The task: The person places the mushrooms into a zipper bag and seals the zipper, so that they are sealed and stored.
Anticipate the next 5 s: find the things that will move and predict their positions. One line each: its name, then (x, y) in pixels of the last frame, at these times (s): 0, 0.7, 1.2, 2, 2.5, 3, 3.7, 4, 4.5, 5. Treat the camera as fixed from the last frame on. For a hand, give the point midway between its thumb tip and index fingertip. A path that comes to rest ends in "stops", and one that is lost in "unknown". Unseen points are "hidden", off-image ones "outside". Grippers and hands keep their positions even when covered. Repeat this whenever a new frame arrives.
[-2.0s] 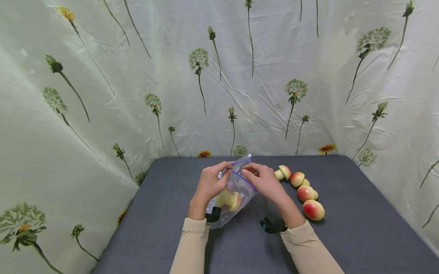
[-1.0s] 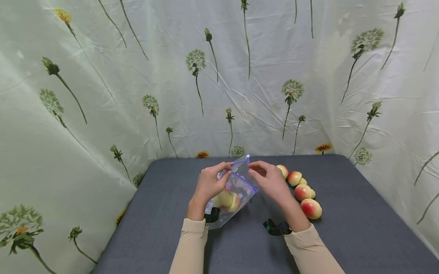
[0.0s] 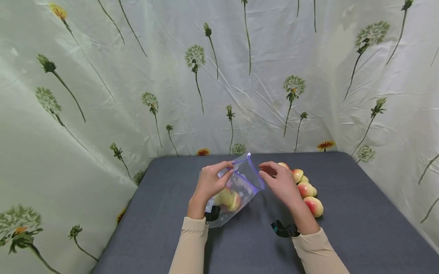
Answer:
right hand: (258, 170) (264, 171) (275, 169) (299, 174) (306, 184) (308, 196) (307, 204) (308, 206) stops

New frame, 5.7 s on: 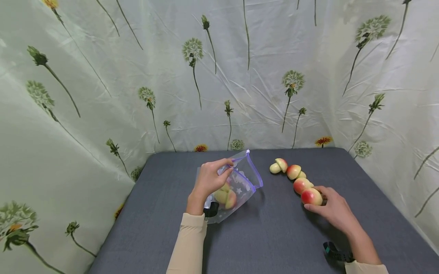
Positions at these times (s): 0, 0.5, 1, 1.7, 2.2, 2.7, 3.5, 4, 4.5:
red-capped toy mushroom: (311, 198) (311, 192) (307, 185) (298, 175) (290, 172) (281, 168) (263, 165) (254, 166) (250, 168)
right hand: (307, 199) (307, 192) (303, 185) (295, 176) (286, 172) (276, 169) (257, 167) (249, 168) (246, 169)

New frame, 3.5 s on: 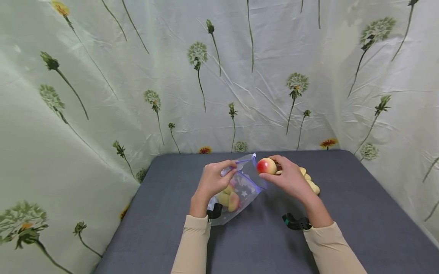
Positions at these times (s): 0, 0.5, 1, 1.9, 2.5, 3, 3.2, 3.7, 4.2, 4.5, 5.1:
red-capped toy mushroom: (267, 167) (258, 168) (254, 170) (250, 170) (239, 190) stops
right hand: (261, 169) (253, 169) (250, 171) (247, 173) (244, 170) (250, 168) (254, 168) (264, 167) (279, 169) (292, 172) (306, 179)

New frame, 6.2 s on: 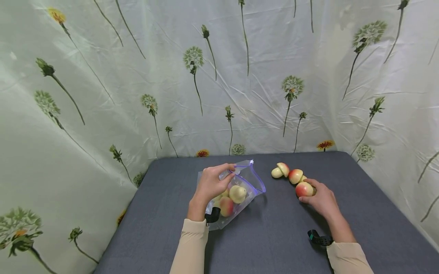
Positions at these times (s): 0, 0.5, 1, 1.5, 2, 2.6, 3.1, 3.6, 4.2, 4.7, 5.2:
red-capped toy mushroom: (305, 190) (305, 189) (302, 182) (288, 179) (273, 175) (258, 176) (251, 176) (240, 186) (234, 188) stops
right hand: (302, 191) (301, 188) (298, 181) (285, 177) (268, 176) (254, 176) (248, 176) (244, 177) (247, 178) (266, 173) (286, 169)

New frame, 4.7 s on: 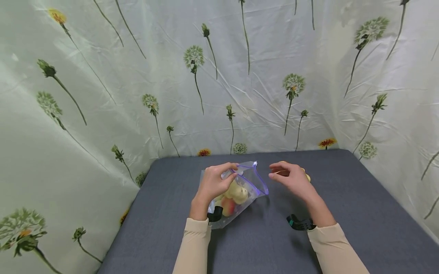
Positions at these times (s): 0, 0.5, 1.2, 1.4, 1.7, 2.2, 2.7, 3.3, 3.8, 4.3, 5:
red-capped toy mushroom: (307, 177) (307, 177) (298, 175) (298, 175) (297, 175) (298, 175) (298, 175) (298, 175) (298, 175) (299, 176) (302, 174)
right hand: (268, 172) (288, 167) (296, 170) (296, 171) (296, 172) (297, 174) (299, 176) (299, 175) (300, 174) stops

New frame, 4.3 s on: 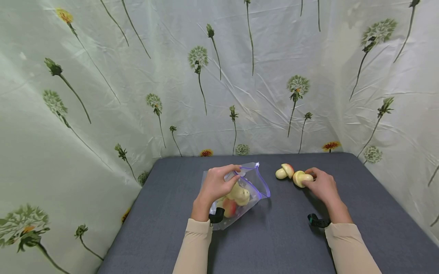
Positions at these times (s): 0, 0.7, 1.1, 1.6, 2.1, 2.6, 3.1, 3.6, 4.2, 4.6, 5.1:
red-capped toy mushroom: (242, 197) (242, 197) (242, 197) (242, 197) (243, 197) (243, 197) (243, 197) (243, 197) (241, 198) (239, 200) (234, 201)
red-capped toy mushroom: (303, 179) (305, 177) (304, 175) (302, 172) (294, 172) (287, 173) (273, 177) (261, 180) (252, 187) (249, 189) (246, 191)
right hand: (303, 177) (306, 176) (306, 174) (303, 171) (295, 171) (287, 172) (274, 176) (260, 180) (253, 185) (249, 187) (246, 189)

